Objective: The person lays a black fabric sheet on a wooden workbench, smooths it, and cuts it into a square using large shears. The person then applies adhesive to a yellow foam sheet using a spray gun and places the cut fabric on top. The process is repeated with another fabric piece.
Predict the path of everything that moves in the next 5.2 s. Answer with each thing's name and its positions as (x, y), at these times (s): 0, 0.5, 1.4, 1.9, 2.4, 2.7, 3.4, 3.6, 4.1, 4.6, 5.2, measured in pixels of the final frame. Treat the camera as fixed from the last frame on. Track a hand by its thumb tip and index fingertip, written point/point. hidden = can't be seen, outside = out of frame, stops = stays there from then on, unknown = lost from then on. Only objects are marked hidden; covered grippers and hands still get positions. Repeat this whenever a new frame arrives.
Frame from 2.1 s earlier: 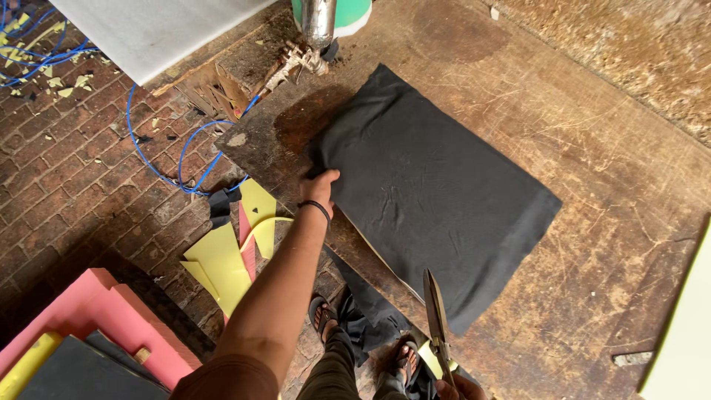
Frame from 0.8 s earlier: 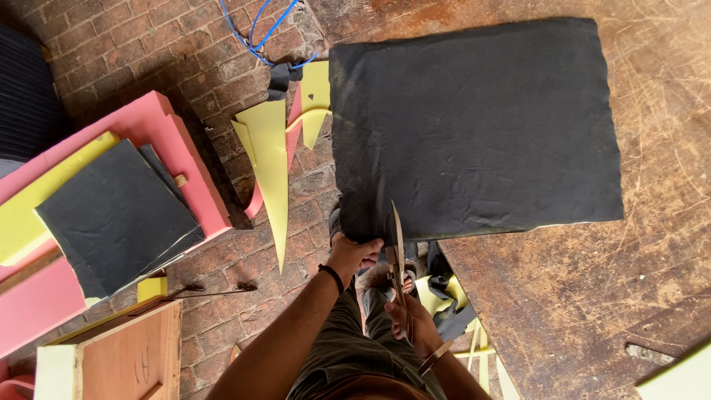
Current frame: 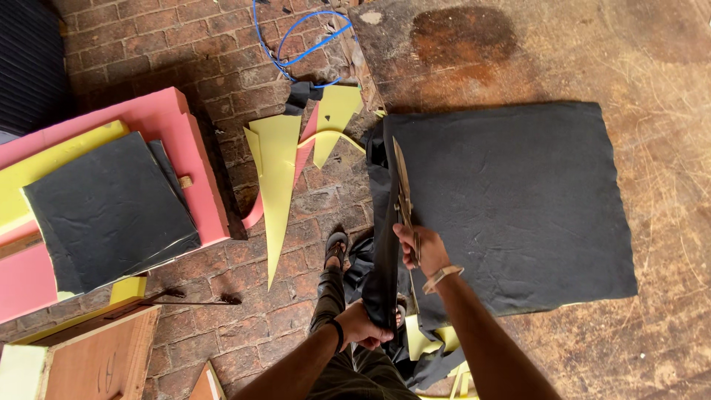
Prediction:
black fabric-covered foam sheet: (505, 209) (518, 221) (505, 213) (504, 212) (495, 210) (497, 212) (499, 213) (501, 216) (503, 226) (485, 217) (468, 127)
large metal shears: (404, 206) (412, 208) (465, 356) (459, 307) (444, 298) (444, 298) (430, 289) (425, 289) (407, 292) (407, 324) (459, 364)
wide black fabric strip: (381, 244) (379, 229) (379, 195) (379, 173) (379, 173) (379, 173) (379, 173) (379, 173) (379, 173) hidden hidden
left hand: (390, 339)/(389, 326) (347, 275)/(336, 275) (379, 260)/(376, 261) (382, 275)/(384, 278) (386, 278)/(388, 282) (384, 275)/(387, 279) (376, 270)/(378, 272) (366, 268)/(369, 271) (348, 277)/(349, 279) (368, 200)/(358, 190) (384, 155)/(388, 155)
right hand: (397, 224)/(404, 244) (407, 235)/(417, 254) (468, 396)/outside (480, 340)/(490, 343) (468, 325)/(471, 328) (465, 326)/(477, 329) (442, 315)/(457, 319) (436, 315)/(453, 317) (418, 321)/(429, 324) (406, 369)/(414, 369) (432, 386)/(428, 399)

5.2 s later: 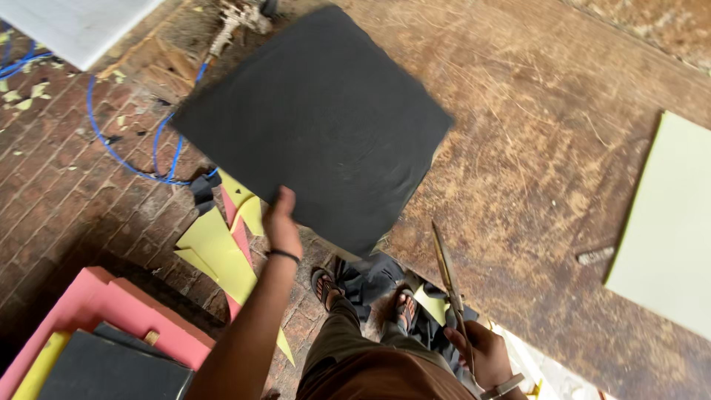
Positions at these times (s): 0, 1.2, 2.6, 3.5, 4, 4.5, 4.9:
black fabric-covered foam sheet: (322, 128) (357, 161) (363, 170) (326, 167) (330, 159) (328, 166) (331, 171)
large metal shears: (454, 298) (412, 299) (359, 260) (401, 313) (418, 306) (394, 278) (337, 252)
left hand: (283, 189)/(289, 186) (372, 284)/(368, 286) (306, 278)/(295, 281) (340, 267)/(338, 260) (352, 280)/(352, 286) (371, 287)/(370, 290) (397, 312)/(391, 312)
right hand: (447, 330)/(454, 343) (431, 330)/(434, 332) (377, 279)/(383, 283) (420, 339)/(439, 343) (440, 337)/(437, 333) (409, 297)/(423, 301) (352, 270)/(367, 271)

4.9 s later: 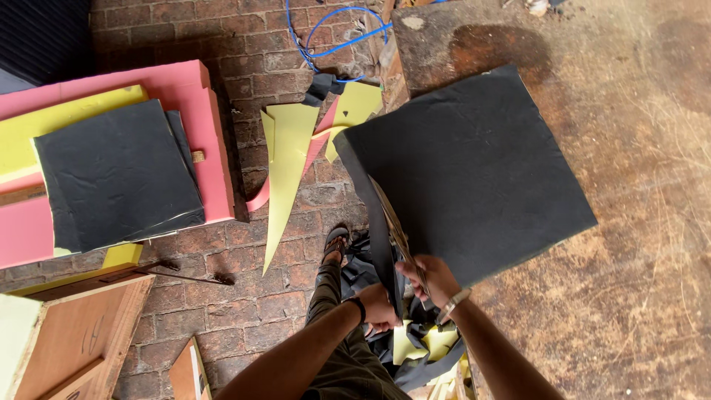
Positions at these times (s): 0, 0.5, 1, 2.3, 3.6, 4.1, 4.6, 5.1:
black fabric-covered foam sheet: (472, 178) (488, 234) stops
large metal shears: (400, 239) (381, 204) (460, 280) (398, 330) (399, 314) (398, 304) (398, 278) (401, 259)
black fabric strip: (375, 228) (389, 278) (323, 189) (339, 183) stops
thin black fabric strip: hidden hidden hidden (385, 213) (382, 227) (377, 217) stops
left hand: (398, 327)/(393, 321) (377, 318)/(366, 317) (332, 178)/(330, 178) (383, 244)/(380, 247) (386, 259)/(383, 261) (385, 257)/(380, 263) (383, 261)/(379, 265) (377, 264)/(373, 265)
right hand: (400, 264)/(408, 275) (377, 229)/(388, 240) (440, 302)/(438, 316) (390, 367)/(388, 365) (396, 343)/(395, 355) (393, 332)/(397, 345) (394, 304)/(397, 321) (394, 278)/(402, 298)

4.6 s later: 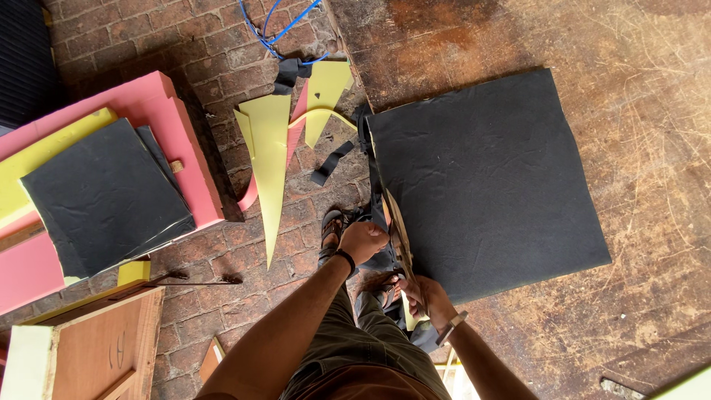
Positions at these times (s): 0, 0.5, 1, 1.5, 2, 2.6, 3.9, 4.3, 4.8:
black fabric-covered foam sheet: (487, 187) (487, 187) (487, 187) (487, 187) (480, 199) (277, 123) (41, 164) stops
large metal shears: (404, 253) (402, 233) (399, 226) (544, 275) (556, 325) hidden hidden (551, 323) (523, 336)
left hand: (387, 238)/(384, 242) (381, 242)/(378, 243) (371, 244)/(367, 246) (320, 182)/(321, 191) (409, 215)/(405, 222) (235, 173)/(231, 161) (248, 237)/(249, 233) (239, 234)/(243, 228) (274, 201)/(278, 196)
right hand: (404, 280)/(410, 296) (398, 254)/(410, 272) (393, 247)/(405, 265) (519, 295)/(511, 305) (519, 345)/(550, 343) (407, 257)/(405, 253) (380, 175)/(382, 158) (454, 222)/(487, 207) (480, 357)/(512, 358)

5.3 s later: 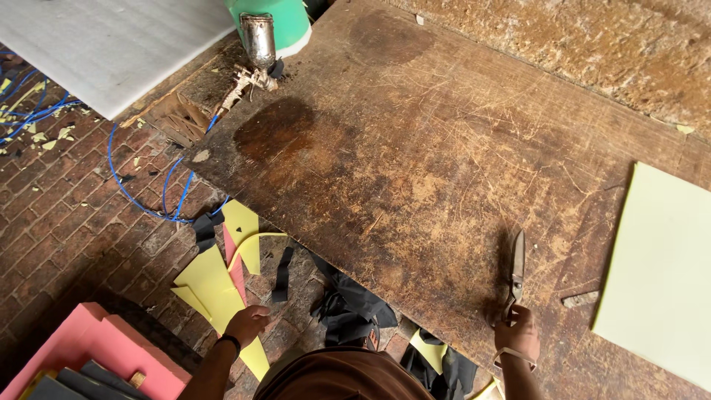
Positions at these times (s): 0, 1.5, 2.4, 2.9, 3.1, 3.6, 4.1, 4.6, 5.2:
black fabric-covered foam sheet: (53, 391) (53, 391) outside outside outside outside outside outside outside
stack of fabric-covered foam sheets: (87, 383) (87, 383) (87, 383) outside outside outside outside outside outside
left hand: (270, 317)/(269, 309) outside outside outside outside outside outside outside outside
right hand: (499, 322)/(512, 309) (306, 353)/(304, 346) outside outside outside outside/(242, 397) outside/(234, 387) outside outside

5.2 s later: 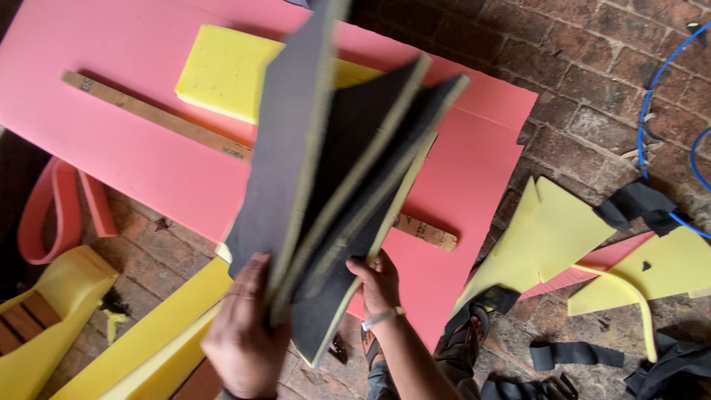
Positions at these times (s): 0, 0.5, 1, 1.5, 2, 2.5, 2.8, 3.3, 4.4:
black fabric-covered foam sheet: (287, 167) (326, 201) (405, 235) (405, 171) hidden hidden hidden hidden hidden
stack of fabric-covered foam sheets: (344, 206) (337, 232) (413, 240) (396, 187) (344, 262) outside outside outside outside
left hand: (269, 288)/(260, 253) (299, 293)/(303, 262) (323, 303)/(327, 234) (313, 235)/(323, 195) (355, 295)/(404, 337) unknown
right hand: (350, 262)/(356, 253) (389, 269)/(396, 248) (421, 251)/(425, 246) (397, 255)/(481, 188) (435, 329)/(523, 292) outside outside outside outside

